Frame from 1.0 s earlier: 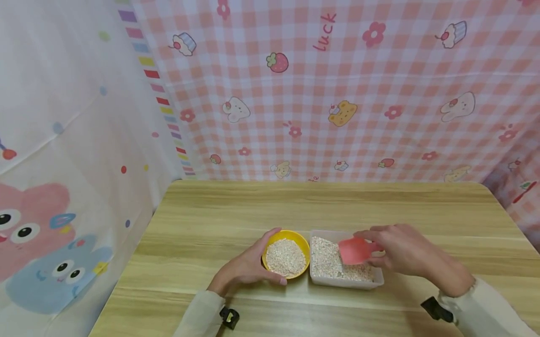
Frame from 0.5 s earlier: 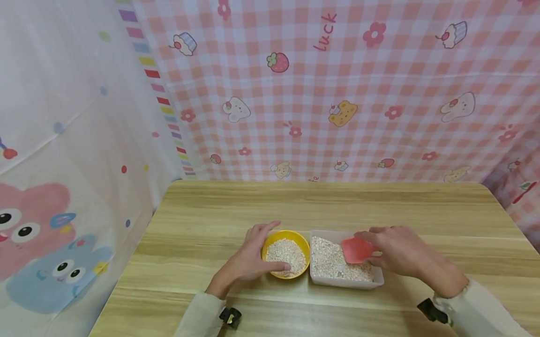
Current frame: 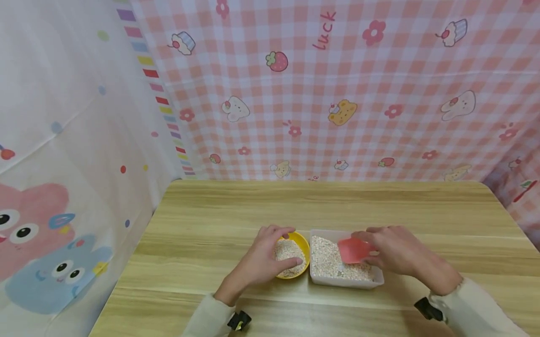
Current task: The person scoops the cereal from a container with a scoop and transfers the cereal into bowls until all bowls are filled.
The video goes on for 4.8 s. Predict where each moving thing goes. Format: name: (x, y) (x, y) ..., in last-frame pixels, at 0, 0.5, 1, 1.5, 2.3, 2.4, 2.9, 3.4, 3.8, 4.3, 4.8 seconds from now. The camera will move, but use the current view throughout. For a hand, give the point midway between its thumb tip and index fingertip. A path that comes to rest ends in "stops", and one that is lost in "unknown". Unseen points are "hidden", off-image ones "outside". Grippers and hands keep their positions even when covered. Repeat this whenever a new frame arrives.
pink plastic scoop: (358, 251) (354, 249) (352, 251) (350, 253) (340, 261) (340, 261) (343, 261) (342, 261) (342, 259) (343, 256) (343, 253)
left hand: (296, 242) (309, 251) (313, 252) stops
right hand: (351, 247) (350, 245) (348, 245) (346, 247) (335, 256) (333, 256) (340, 255) (339, 254) (341, 252) (342, 250) (342, 247)

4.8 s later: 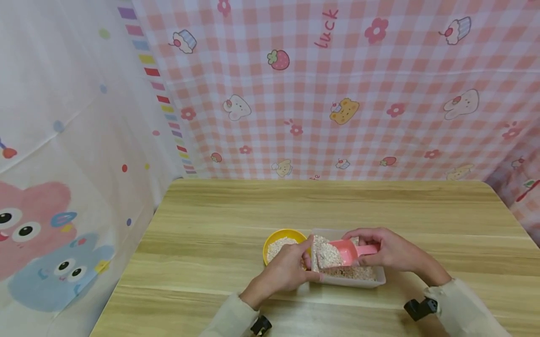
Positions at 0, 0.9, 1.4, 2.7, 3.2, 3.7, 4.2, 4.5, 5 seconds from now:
left hand: (315, 250) (310, 249) (298, 244) (279, 242) (282, 245) stops

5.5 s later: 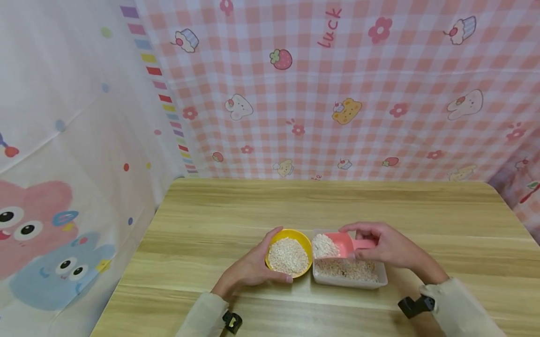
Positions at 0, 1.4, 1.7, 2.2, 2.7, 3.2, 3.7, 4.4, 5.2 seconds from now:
pink plastic scoop: (342, 245) (323, 234) (323, 235) (322, 236) (322, 237) (320, 238) (320, 237) (318, 233) (314, 231)
right hand: (341, 240) (323, 230) (323, 230) (322, 231) (320, 231) (319, 233) (318, 232) (316, 230) (313, 228)

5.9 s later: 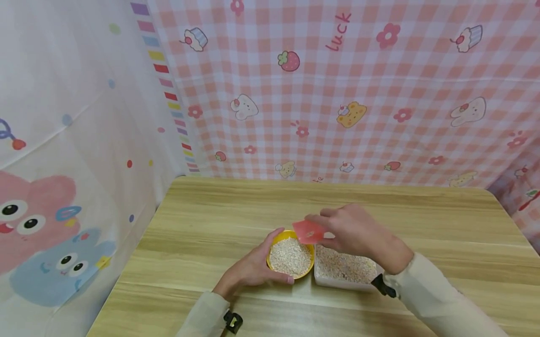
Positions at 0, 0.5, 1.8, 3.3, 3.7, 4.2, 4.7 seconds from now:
pink plastic scoop: (313, 231) (314, 231) (357, 250) (355, 267) (353, 267) (349, 265) (342, 261)
right hand: (309, 231) (309, 231) (354, 246) (349, 263) (347, 263) (342, 259) (334, 256)

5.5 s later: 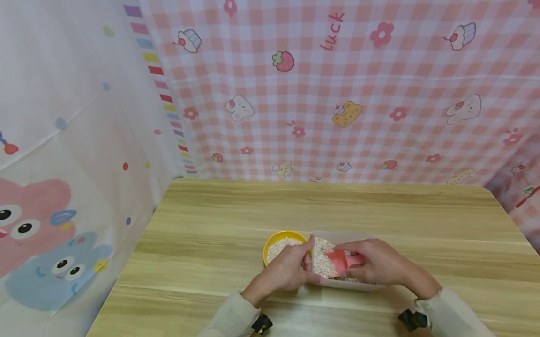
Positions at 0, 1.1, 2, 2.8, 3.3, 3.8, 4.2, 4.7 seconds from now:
pink plastic scoop: (339, 261) (344, 259) (345, 253) stops
left hand: (316, 252) (316, 252) (316, 250) (286, 236) (276, 236) (278, 243) (281, 247) (283, 248)
right hand: (332, 258) (341, 254) (344, 247) stops

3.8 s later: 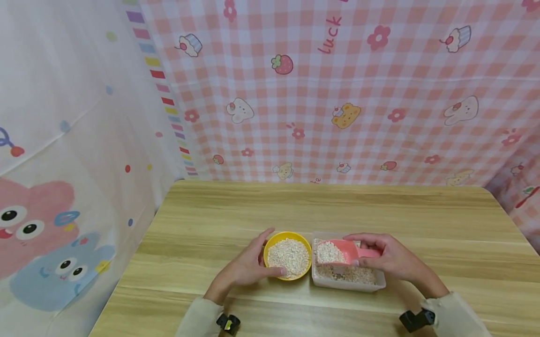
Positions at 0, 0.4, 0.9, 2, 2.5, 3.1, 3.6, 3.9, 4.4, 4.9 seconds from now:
pink plastic scoop: (345, 252) (346, 252) (346, 251) (334, 236) (318, 236) (307, 242) (303, 247) stops
right hand: (344, 247) (344, 247) (344, 247) (333, 232) (317, 232) (305, 236) (300, 241) (298, 243) stops

